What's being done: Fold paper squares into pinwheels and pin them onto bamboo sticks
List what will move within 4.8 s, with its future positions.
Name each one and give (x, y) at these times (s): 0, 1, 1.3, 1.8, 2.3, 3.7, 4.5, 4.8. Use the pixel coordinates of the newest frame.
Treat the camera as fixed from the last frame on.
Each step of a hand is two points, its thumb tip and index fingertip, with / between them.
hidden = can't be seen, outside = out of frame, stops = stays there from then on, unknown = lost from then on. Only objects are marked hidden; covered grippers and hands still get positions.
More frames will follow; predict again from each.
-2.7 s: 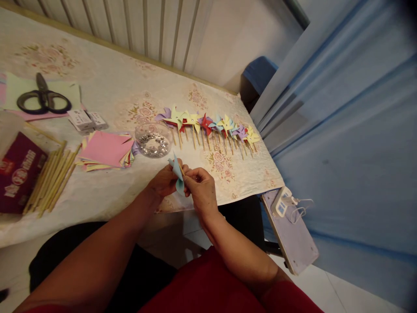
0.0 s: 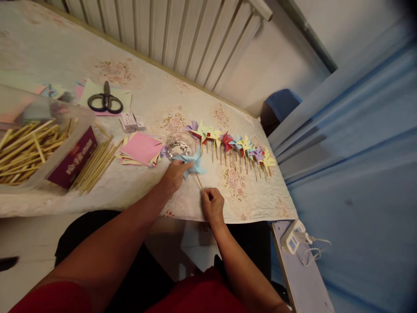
light blue paper pinwheel on a bamboo stick: (195, 165) (197, 162) (198, 162) (200, 163) (202, 162) (202, 162) (205, 160) (201, 159)
left hand: (197, 162)/(194, 161) (194, 161)/(191, 167) (195, 161)/(192, 166) (198, 164)/(195, 168) (200, 165)/(196, 169) (199, 162)/(199, 165) (205, 176)/(202, 173) (205, 178)/(202, 174)

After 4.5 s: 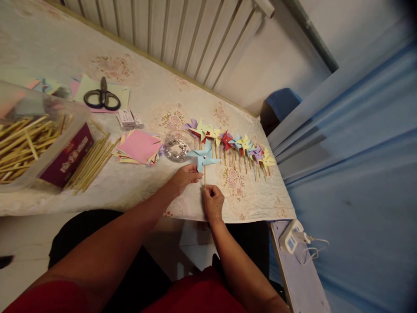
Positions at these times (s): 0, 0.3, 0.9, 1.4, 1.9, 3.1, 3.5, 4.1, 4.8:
left hand: (204, 175)/(201, 172) (205, 177)/(201, 173) (204, 179)/(203, 175) (204, 180)/(204, 175) (206, 180)/(205, 173) (201, 175)/(198, 170) (202, 178)/(199, 173) (195, 161)/(191, 167) (196, 162)/(191, 166)
right hand: (205, 188)/(204, 191) (200, 188)/(199, 190) (205, 167)/(206, 171) (207, 164)/(208, 170) (207, 166)/(208, 171) (201, 181)/(200, 184) (196, 189)/(198, 187) stops

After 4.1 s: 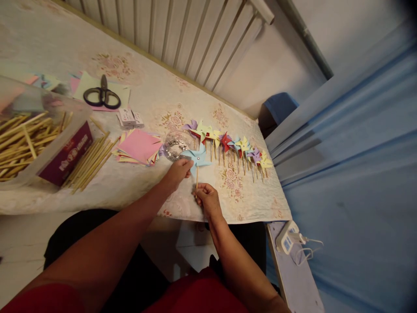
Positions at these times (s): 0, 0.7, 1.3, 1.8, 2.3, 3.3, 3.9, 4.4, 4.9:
left hand: (196, 161)/(191, 168) (196, 163)/(191, 167) (197, 163)/(192, 167) (199, 167)/(193, 168) (198, 168)/(193, 169) (200, 169)/(199, 170) (202, 172)/(197, 171) stops
right hand: (196, 190)/(197, 189) (195, 189)/(196, 189) (195, 189)/(195, 190) (195, 189)/(196, 189) (195, 189)/(195, 189) (195, 189)/(195, 190) (193, 190)/(194, 191) (201, 179)/(201, 181) (203, 169)/(204, 172)

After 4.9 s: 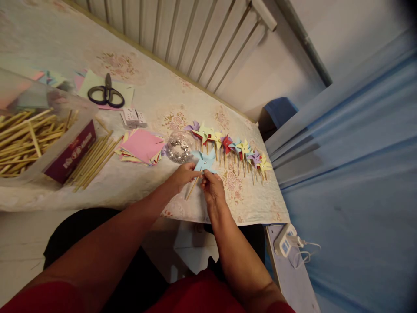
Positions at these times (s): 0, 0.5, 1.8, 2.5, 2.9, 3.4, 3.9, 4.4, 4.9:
left hand: (202, 175)/(202, 172) (207, 182)/(204, 176) (204, 176)/(200, 169) (199, 163)/(194, 168) (197, 164)/(194, 168) (198, 165)/(194, 168) (199, 167)/(195, 169) (199, 170)/(195, 171) (201, 172)/(201, 171)
right hand: (205, 170)/(206, 173) (208, 169)/(209, 175) (202, 181)/(201, 184) (198, 186)/(198, 188) stops

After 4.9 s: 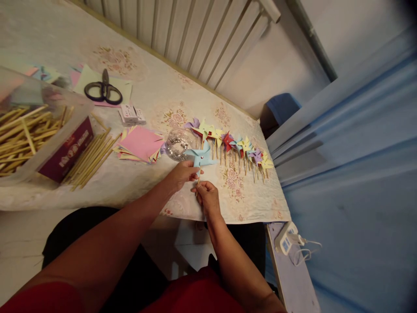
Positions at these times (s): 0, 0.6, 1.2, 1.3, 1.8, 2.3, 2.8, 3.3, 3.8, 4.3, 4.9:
left hand: (201, 170)/(200, 170) (203, 170)/(199, 169) (202, 171)/(198, 170) (202, 171)/(198, 170) (202, 170)/(196, 169) (197, 162)/(193, 166) stops
right hand: (197, 184)/(197, 187) (205, 170)/(205, 172) (205, 163)/(207, 169) (205, 163)/(207, 170) (196, 181)/(196, 180) stops

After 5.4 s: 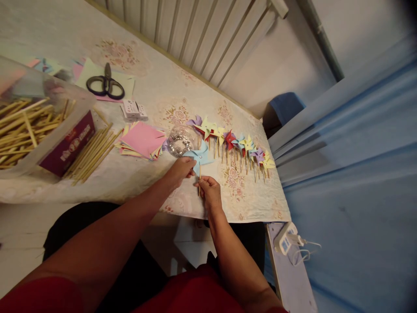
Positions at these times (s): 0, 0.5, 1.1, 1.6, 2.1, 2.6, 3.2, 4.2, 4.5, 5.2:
light blue paper pinwheel on a bamboo stick: (200, 157) (201, 157) (202, 157) (207, 160) (209, 159) (210, 159) (206, 152) (199, 152) stops
left hand: (197, 163)/(195, 165) (200, 171)/(196, 170) (203, 174)/(201, 173) (202, 176)/(203, 174) (202, 178)/(203, 174) (200, 180)/(201, 177) (199, 174)/(197, 172) (195, 157)/(191, 163) (195, 158)/(191, 163) (195, 162)/(193, 164)
right hand: (200, 179)/(199, 180) (200, 179)/(200, 180) (206, 172)/(206, 174) (206, 164)/(207, 169) (208, 164)/(209, 168) (210, 164)/(210, 167) (200, 176)/(200, 177) (194, 182)/(195, 181) stops

